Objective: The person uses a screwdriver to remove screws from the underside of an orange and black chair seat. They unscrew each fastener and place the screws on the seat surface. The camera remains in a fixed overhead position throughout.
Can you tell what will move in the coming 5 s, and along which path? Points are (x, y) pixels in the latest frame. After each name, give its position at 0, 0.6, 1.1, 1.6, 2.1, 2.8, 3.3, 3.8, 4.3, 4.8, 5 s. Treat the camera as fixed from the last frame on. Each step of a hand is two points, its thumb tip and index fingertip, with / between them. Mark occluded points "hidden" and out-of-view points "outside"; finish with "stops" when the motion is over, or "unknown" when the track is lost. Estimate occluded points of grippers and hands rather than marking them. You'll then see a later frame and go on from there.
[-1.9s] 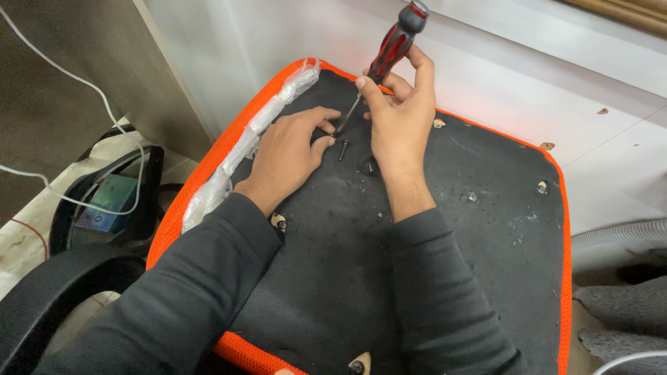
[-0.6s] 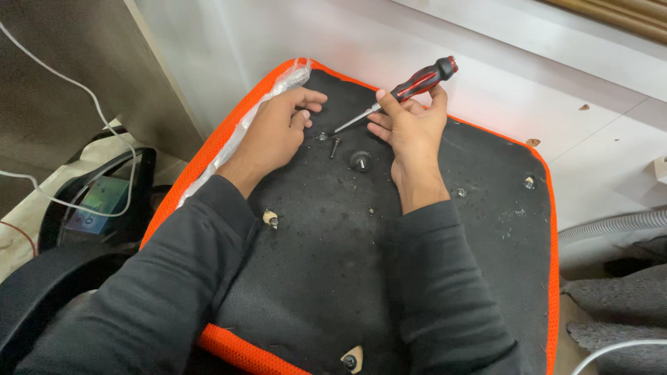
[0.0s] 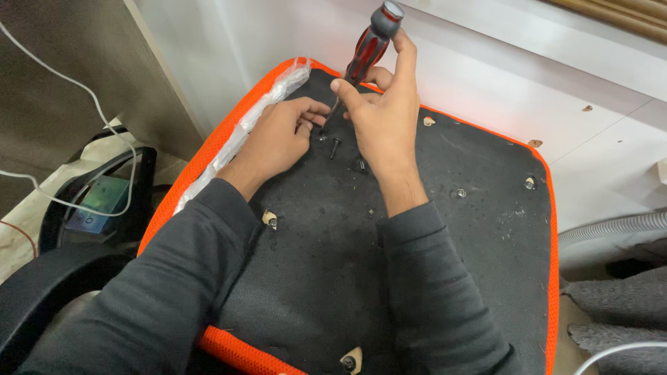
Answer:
red and black screwdriver: (362, 60) (359, 55) (372, 74) (346, 58) (342, 51) (345, 51) (351, 54) (338, 53) (341, 52) stops
left hand: (307, 123)/(325, 111) (329, 134)/(335, 123) (332, 136)/(332, 127) (334, 135)/(331, 122) (332, 122)/(330, 119) (331, 130)/(329, 122) (333, 132)/(329, 124) (333, 132)/(325, 126) (331, 127)/(325, 119) stops
right hand: (339, 84)/(395, 23) (337, 82)/(361, 56) (327, 80)/(340, 84) (319, 89)/(348, 68) (328, 84)/(344, 78) (332, 81)/(345, 69) (329, 82)/(345, 74) (324, 81)/(339, 75) (336, 81)/(345, 74) (319, 85)/(341, 80) (324, 81)/(347, 76)

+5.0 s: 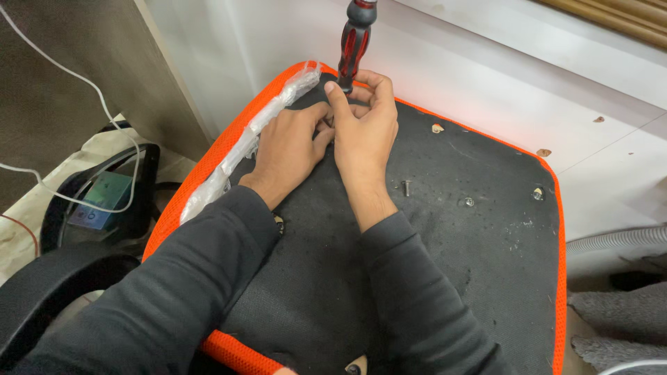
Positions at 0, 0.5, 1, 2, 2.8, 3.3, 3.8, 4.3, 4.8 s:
red and black screwdriver: (351, 57) (341, 58) (344, 53) (339, 56) (336, 49) (343, 52) (330, 50) (338, 51) (317, 59)
right hand: (330, 86)/(353, 81) (322, 88)/(343, 79) (327, 85)/(342, 72) (323, 92)/(351, 58) (326, 83)/(346, 71) (330, 80)/(346, 67) (328, 81)/(339, 61) (323, 78)/(349, 78) (319, 86)/(329, 70)

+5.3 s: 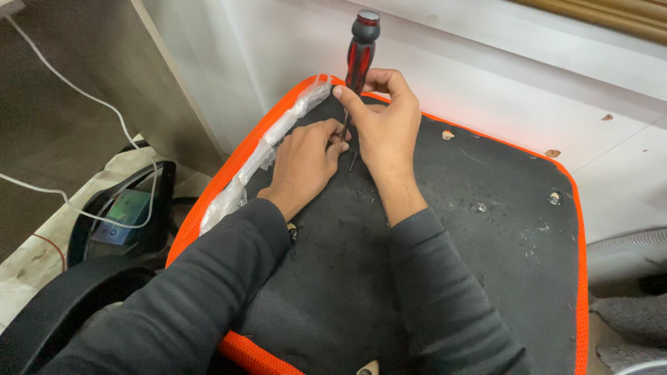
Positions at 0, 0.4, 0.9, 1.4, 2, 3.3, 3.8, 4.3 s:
red and black screwdriver: (356, 73) (357, 76) (344, 74) (367, 80) (356, 73) (348, 78) (341, 74) (349, 78)
left hand: (343, 145)/(344, 139) (349, 148)/(343, 144) (344, 140)/(347, 127) (349, 144)/(347, 134) (348, 141)/(349, 126) (344, 141)/(343, 131) (341, 137)/(345, 126) (345, 138)/(343, 131)
right hand: (340, 90)/(362, 82) (335, 97)/(362, 76) (331, 97)/(356, 68) (340, 100)/(363, 83) (338, 103)/(363, 75) (331, 102)/(349, 92) (331, 103)/(347, 80) (336, 112)/(354, 98)

